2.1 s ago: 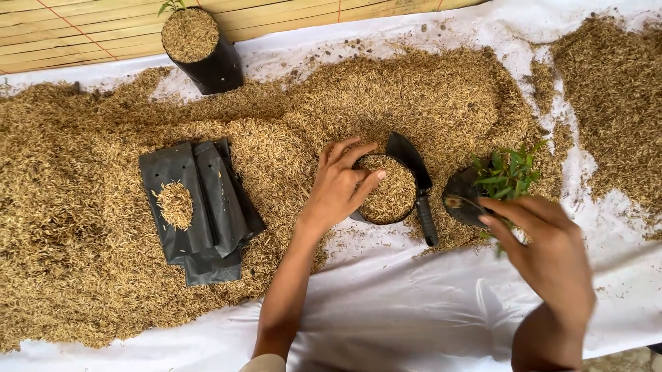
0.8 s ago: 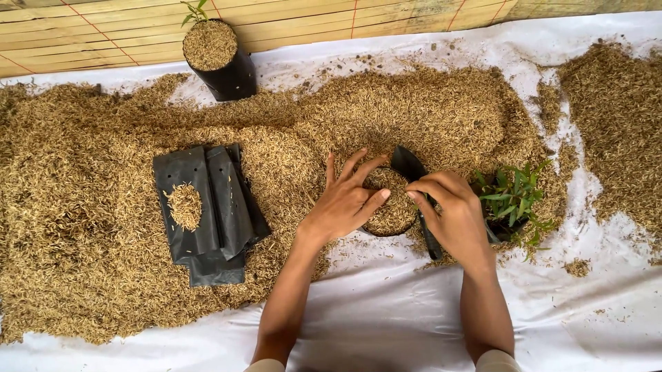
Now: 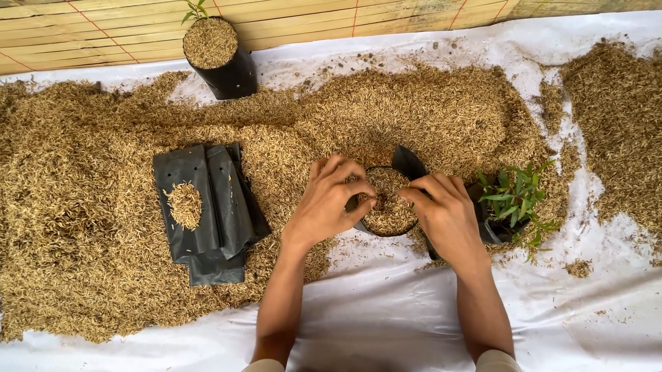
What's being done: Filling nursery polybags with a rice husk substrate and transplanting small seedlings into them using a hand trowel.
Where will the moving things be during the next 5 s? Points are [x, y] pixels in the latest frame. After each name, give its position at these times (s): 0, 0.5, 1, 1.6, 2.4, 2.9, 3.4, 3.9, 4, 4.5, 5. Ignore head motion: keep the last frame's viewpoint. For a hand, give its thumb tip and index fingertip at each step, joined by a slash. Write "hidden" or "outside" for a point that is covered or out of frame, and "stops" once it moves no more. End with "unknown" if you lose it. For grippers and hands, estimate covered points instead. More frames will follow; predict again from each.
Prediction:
black hand trowel: [414, 169] [414, 169] [414, 169] [414, 169] [414, 169] [414, 169] [416, 182] [438, 171] [471, 138] [416, 58] [398, 59]
small green seedling: [393, 197] [393, 196] [401, 194] [394, 192] [394, 187] [396, 187] [398, 179] stops
left hand: [369, 204]/[372, 197] [374, 202]/[377, 194] [381, 199]/[383, 196] [377, 196]/[381, 192] [381, 197]/[384, 189] [372, 203]/[373, 188] [365, 188]/[370, 174] [357, 178]/[357, 164] [358, 179]/[357, 164] [354, 184]/[353, 164] [354, 183]/[353, 163]
right hand: [414, 196]/[403, 194] [406, 199]/[400, 190] [424, 185]/[412, 181] [413, 203]/[402, 203] [399, 203]/[397, 189] [399, 202]/[398, 192] [424, 216]/[429, 193] [479, 181]/[481, 173] [502, 135]/[498, 139] [443, 71]/[442, 78] [413, 67]/[412, 59]

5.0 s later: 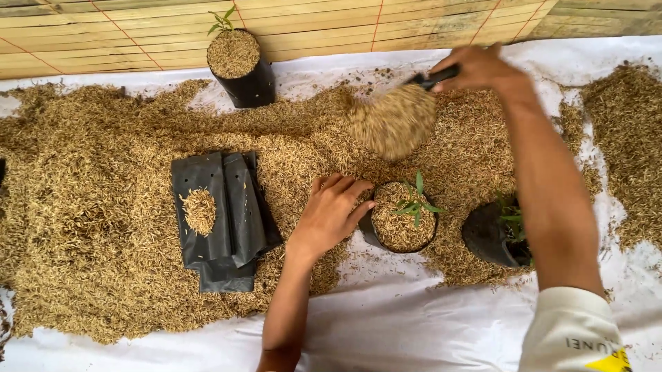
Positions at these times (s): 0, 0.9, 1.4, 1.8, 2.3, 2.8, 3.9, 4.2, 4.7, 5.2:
black hand trowel: [419, 84] [344, 99] [429, 94] [480, 119] [485, 172] [487, 173] [500, 204] [473, 229] [503, 217] [471, 213]
left hand: [370, 205]/[370, 184] [371, 211]/[376, 193] [377, 210]/[372, 205] [404, 219]/[409, 181] [401, 211]/[407, 198] [402, 212]/[407, 197] [379, 200]/[394, 186] [378, 203]/[393, 188] [394, 234]/[402, 186] [384, 204]/[400, 185]
right hand: [433, 90]/[432, 81] [355, 104]/[353, 98] [437, 100]/[447, 94] [496, 125]/[494, 119] [505, 174]/[505, 163] [506, 175]/[512, 163] [527, 199]/[520, 185] [493, 226]/[493, 219] [534, 216]/[533, 195] [498, 208]/[496, 196]

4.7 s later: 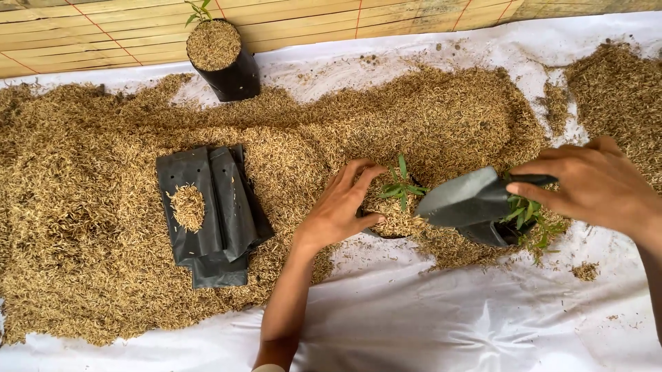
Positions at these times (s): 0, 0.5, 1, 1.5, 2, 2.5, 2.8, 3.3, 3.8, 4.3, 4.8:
black hand trowel: [483, 193] [452, 192] [464, 180] [446, 162] [435, 158] [455, 201] [446, 226] [427, 238] [440, 243] [453, 233] [443, 210]
left hand: [379, 218]/[385, 169] [367, 188]/[382, 168] [401, 232]/[385, 155] [378, 218]/[369, 151] [392, 227]/[370, 150] [372, 187]/[372, 152] [366, 181]/[372, 155] [372, 180]/[376, 160] [378, 207]/[380, 161] [388, 232]/[384, 159] [395, 245]/[373, 162]
right hand: [515, 192]/[514, 171] [482, 187]/[480, 175] [490, 180]/[488, 164] [473, 156]/[470, 140] [459, 159]/[462, 143] [484, 196]/[482, 178] [475, 228]/[485, 216] [456, 258]/[456, 240] [471, 265]/[471, 248] [481, 262]/[483, 244] [466, 238]/[471, 224]

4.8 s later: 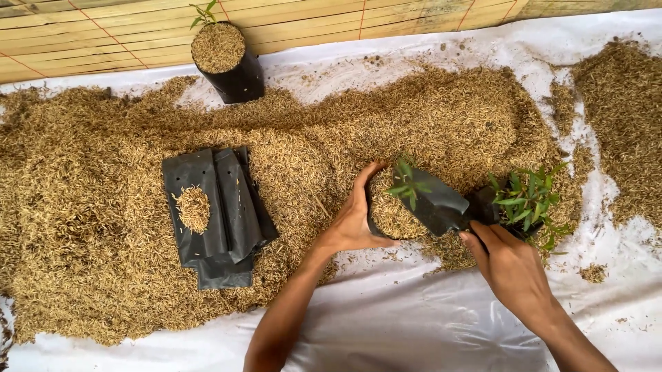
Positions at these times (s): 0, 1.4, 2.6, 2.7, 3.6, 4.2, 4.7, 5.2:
black hand trowel: [446, 210] [441, 124] [421, 142] [425, 139] [426, 158] [450, 175] [451, 216] [401, 234]
left hand: [398, 245]/[374, 163] [356, 189]/[388, 169] [339, 173]/[374, 159] [340, 175]/[375, 159] [329, 169]/[372, 156] [346, 171]/[379, 156] [347, 171]/[379, 159] [336, 172]/[379, 159]
right hand: [469, 238]/[474, 224] [471, 129]/[472, 122] [430, 136]/[435, 114] [439, 130]/[449, 116] [447, 152]/[451, 146] [473, 170]/[474, 165] [483, 216]/[486, 208] [431, 274]/[420, 231]

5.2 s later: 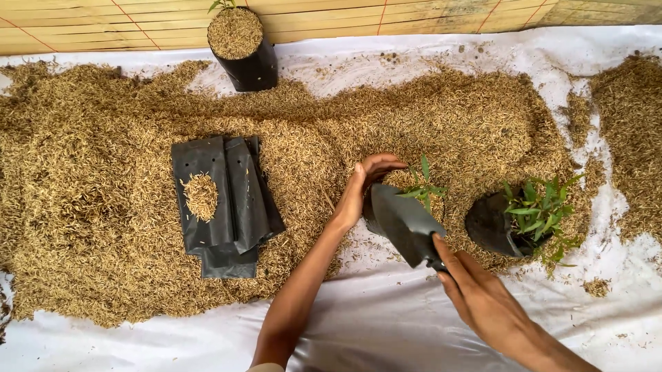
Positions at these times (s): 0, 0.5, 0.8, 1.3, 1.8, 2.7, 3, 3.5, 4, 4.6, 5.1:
black hand trowel: [418, 237] [419, 243] [434, 254] [458, 240] [454, 222] [466, 135] [451, 127] [451, 131] [452, 127] [410, 31] [317, 73]
black polybag filled with rice husks: [404, 204] [404, 204] [404, 204] [404, 204] [404, 204] [404, 204] [404, 204] [408, 202] [391, 189] [353, 174] [362, 187]
small green seedling: [425, 188] [425, 188] [425, 188] [425, 188] [425, 188] [425, 188] [425, 188] [425, 188] [403, 169] [355, 152] [371, 171]
left hand: [356, 169]/[398, 158] [359, 168]/[399, 157] [368, 170]/[400, 159] [397, 256]/[402, 159] [393, 250]/[408, 165] [396, 252]/[398, 157] [396, 245]/[396, 156] [393, 236]/[395, 155] [377, 230]/[360, 145] [355, 219]/[319, 138] [357, 238]/[341, 149]
right hand: [443, 278]/[435, 235] [441, 286]/[430, 248] [461, 296]/[451, 259] [477, 283]/[472, 247] [470, 262]/[464, 227] [488, 151]/[491, 127] [469, 138]/[471, 122] [436, 237]/[439, 164] [474, 140]/[482, 124] [450, 43]/[434, 31] [344, 78]/[331, 68]

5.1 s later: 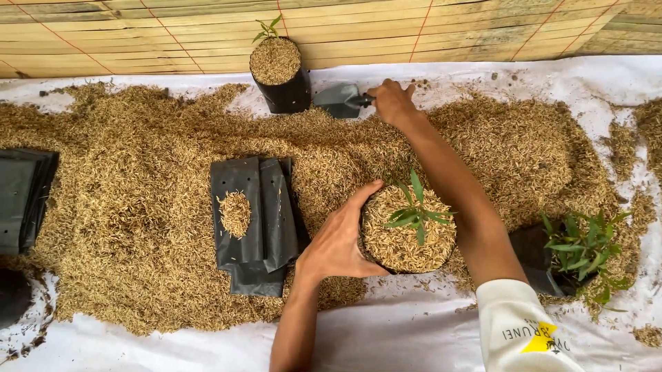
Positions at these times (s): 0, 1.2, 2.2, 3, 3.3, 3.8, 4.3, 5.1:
black hand trowel: [354, 100] [410, 87] [462, 138] [467, 162] stops
black polybag filled with rice husks: [408, 228] [418, 237] [413, 231] [405, 222] [396, 162] [335, 79] [331, 70] [330, 65]
small green seedling: [418, 213] [435, 225] [428, 216] [421, 203] [415, 132] [337, 38] [336, 35] [334, 27]
left hand: [393, 273]/[381, 182] [401, 280]/[394, 189] [396, 274]/[390, 185] [385, 261]/[371, 173] [382, 244]/[318, 160] [392, 243]/[355, 159] [395, 243]/[371, 162] [396, 245]/[394, 177]
right hand: [380, 106]/[368, 96] [438, 89]/[423, 81] [483, 147]/[487, 146] [412, 266]/[420, 171] [404, 205]/[416, 119] [337, 103]/[355, 51] [333, 100]/[361, 53] [340, 103]/[361, 66]

